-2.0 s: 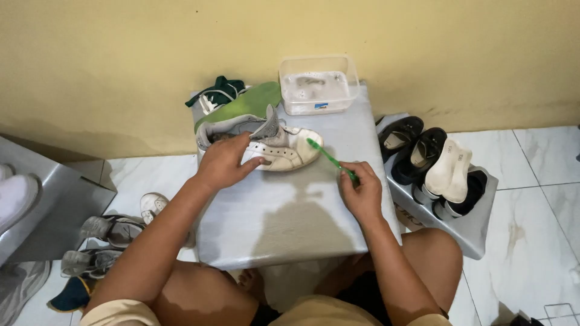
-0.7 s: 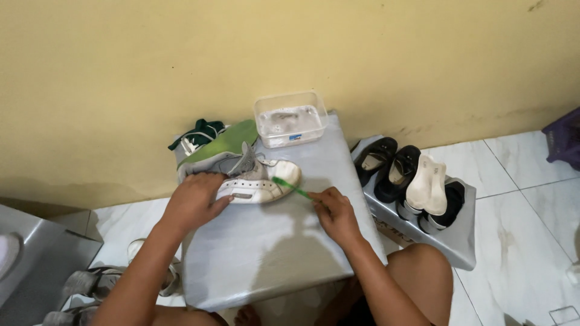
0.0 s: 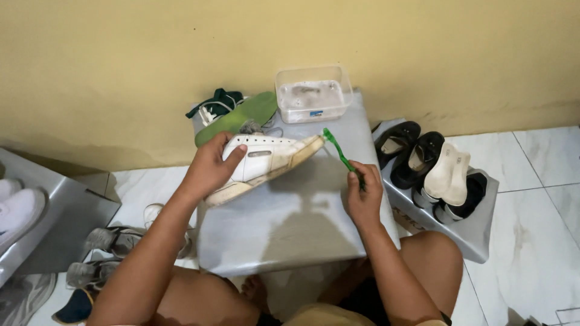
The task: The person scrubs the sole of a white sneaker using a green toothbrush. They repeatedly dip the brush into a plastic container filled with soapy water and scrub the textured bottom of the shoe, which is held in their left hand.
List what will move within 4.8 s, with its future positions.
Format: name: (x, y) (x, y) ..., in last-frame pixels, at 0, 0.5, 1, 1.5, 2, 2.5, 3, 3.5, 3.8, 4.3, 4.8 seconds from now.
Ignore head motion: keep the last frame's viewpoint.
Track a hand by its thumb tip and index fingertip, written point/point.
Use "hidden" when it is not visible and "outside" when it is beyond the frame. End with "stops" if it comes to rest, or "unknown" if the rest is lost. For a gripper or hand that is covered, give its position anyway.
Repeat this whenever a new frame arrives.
white sneaker: (261, 163) (268, 175) (264, 171) (264, 170) stops
green toothbrush: (343, 158) (321, 164) (314, 159) (329, 136) (304, 91) (311, 92) (348, 114) (359, 114) (352, 116) (353, 128) (310, 156)
left hand: (240, 147)/(238, 146) (241, 147)/(243, 153) (245, 147)/(244, 151) (243, 144)/(247, 147) (247, 150)/(251, 149) (248, 147)/(251, 148) stops
right hand: (355, 171)/(350, 161) (336, 177)/(331, 168) (332, 187)/(317, 173) (342, 159)/(339, 143) (313, 91)/(309, 90) (322, 94)/(320, 92) (360, 126)/(356, 117) (372, 128)/(367, 119) (362, 130)/(359, 119) (366, 142)/(360, 131) (322, 180)/(316, 163)

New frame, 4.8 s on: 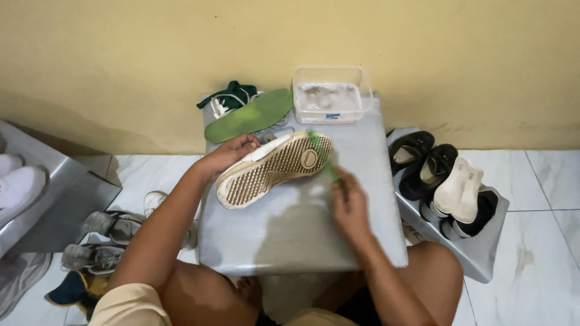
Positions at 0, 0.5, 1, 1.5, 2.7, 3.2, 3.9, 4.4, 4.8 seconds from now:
white sneaker: (274, 167) (275, 167) (275, 167) (274, 168) (274, 169) (274, 167) (296, 148) stops
green toothbrush: (326, 160) (303, 165) (302, 167) (286, 178) (292, 173) (294, 169) (315, 160) (323, 155) (338, 144)
left hand: (257, 144)/(260, 145) (257, 143)/(261, 144) (256, 144)/(260, 144) (257, 144)/(261, 145) (255, 143)/(259, 143) (232, 220)/(243, 152) (256, 191)/(259, 142) (266, 185)/(260, 139) (264, 179)/(256, 135)
right hand: (337, 186)/(332, 168) (320, 190)/(312, 173) (318, 192)/(310, 175) (307, 200)/(301, 200) (314, 195)/(304, 179) (317, 193)/(306, 176) (328, 186)/(322, 167) (338, 182)/(330, 162) (351, 170)/(343, 153)

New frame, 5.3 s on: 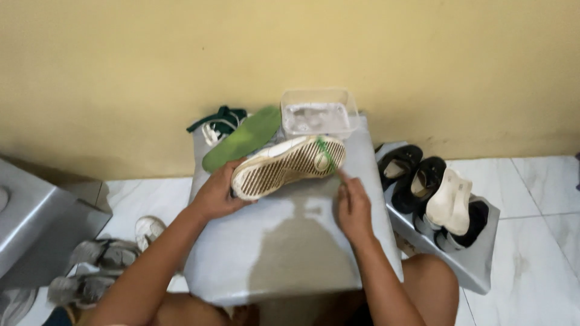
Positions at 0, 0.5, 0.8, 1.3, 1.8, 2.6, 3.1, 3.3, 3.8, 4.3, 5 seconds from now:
green toothbrush: (332, 161) (340, 161) (340, 161) (335, 163) (302, 177) (303, 173) (284, 185) (266, 205) (279, 187) (293, 177) (319, 165)
right hand: (343, 187)/(338, 170) (350, 185)/(346, 165) (344, 187)/(342, 168) (343, 189)/(339, 171) (318, 204)/(310, 185) (321, 201)/(310, 180) (307, 210)/(295, 193) (300, 219)/(291, 214) (304, 211)/(290, 192) (312, 208)/(302, 182) (335, 194)/(327, 173)

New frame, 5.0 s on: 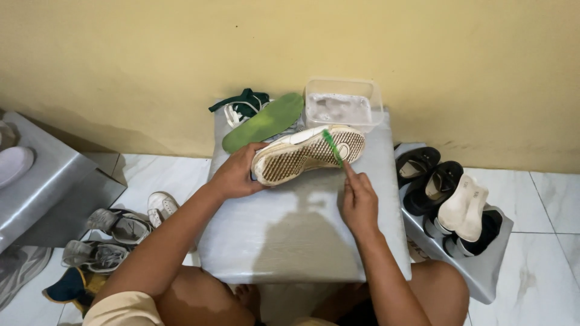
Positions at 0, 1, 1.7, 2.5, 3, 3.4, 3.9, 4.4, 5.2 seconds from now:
green toothbrush: (337, 155) (336, 155) (347, 152) (314, 164) (322, 162) (314, 162) (318, 161) (315, 165) (318, 166)
right hand: (350, 185)/(345, 163) (348, 186)/(344, 163) (355, 183)/(353, 159) (333, 196)/(323, 175) stops

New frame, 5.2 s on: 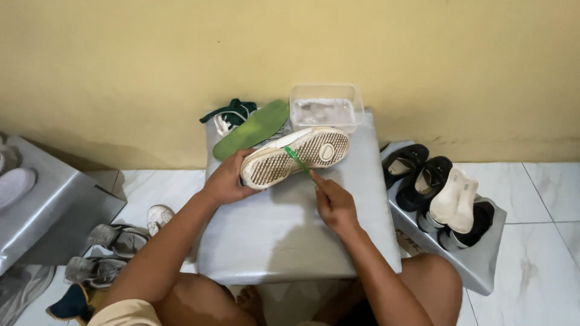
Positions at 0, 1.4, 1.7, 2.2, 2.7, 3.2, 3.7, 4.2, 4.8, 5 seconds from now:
green toothbrush: (304, 167) (324, 154) (312, 160) (374, 152) (331, 107) (323, 108) (327, 109) (339, 114) (324, 109) (330, 97)
right hand: (320, 191)/(312, 175) (334, 177)/(328, 158) (325, 186)/(317, 180) (368, 181)/(377, 164) (339, 112)/(335, 109) (330, 108)/(328, 106) (333, 111)/(329, 109) (346, 113)/(344, 111) (329, 111)/(326, 108) (343, 104)/(336, 96)

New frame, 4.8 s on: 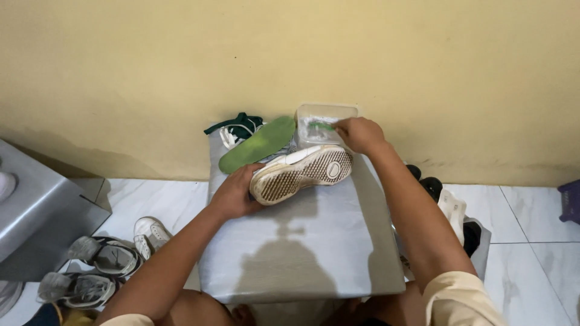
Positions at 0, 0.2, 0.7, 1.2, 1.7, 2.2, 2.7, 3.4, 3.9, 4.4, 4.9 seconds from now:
green toothbrush: (332, 128) (340, 117) (376, 154) (370, 151) (370, 160) (368, 151) (366, 169) (309, 180) (314, 181) (336, 171) (296, 189)
right hand: (337, 129)/(334, 126) (353, 123)/(346, 116) (382, 170)/(379, 154) (377, 165)/(374, 150) (378, 176)/(374, 160) (375, 165)/(372, 150) (377, 186)/(372, 169) (319, 207)/(316, 196) (328, 210)/(325, 209) (343, 194)/(338, 179) (312, 210)/(306, 208)

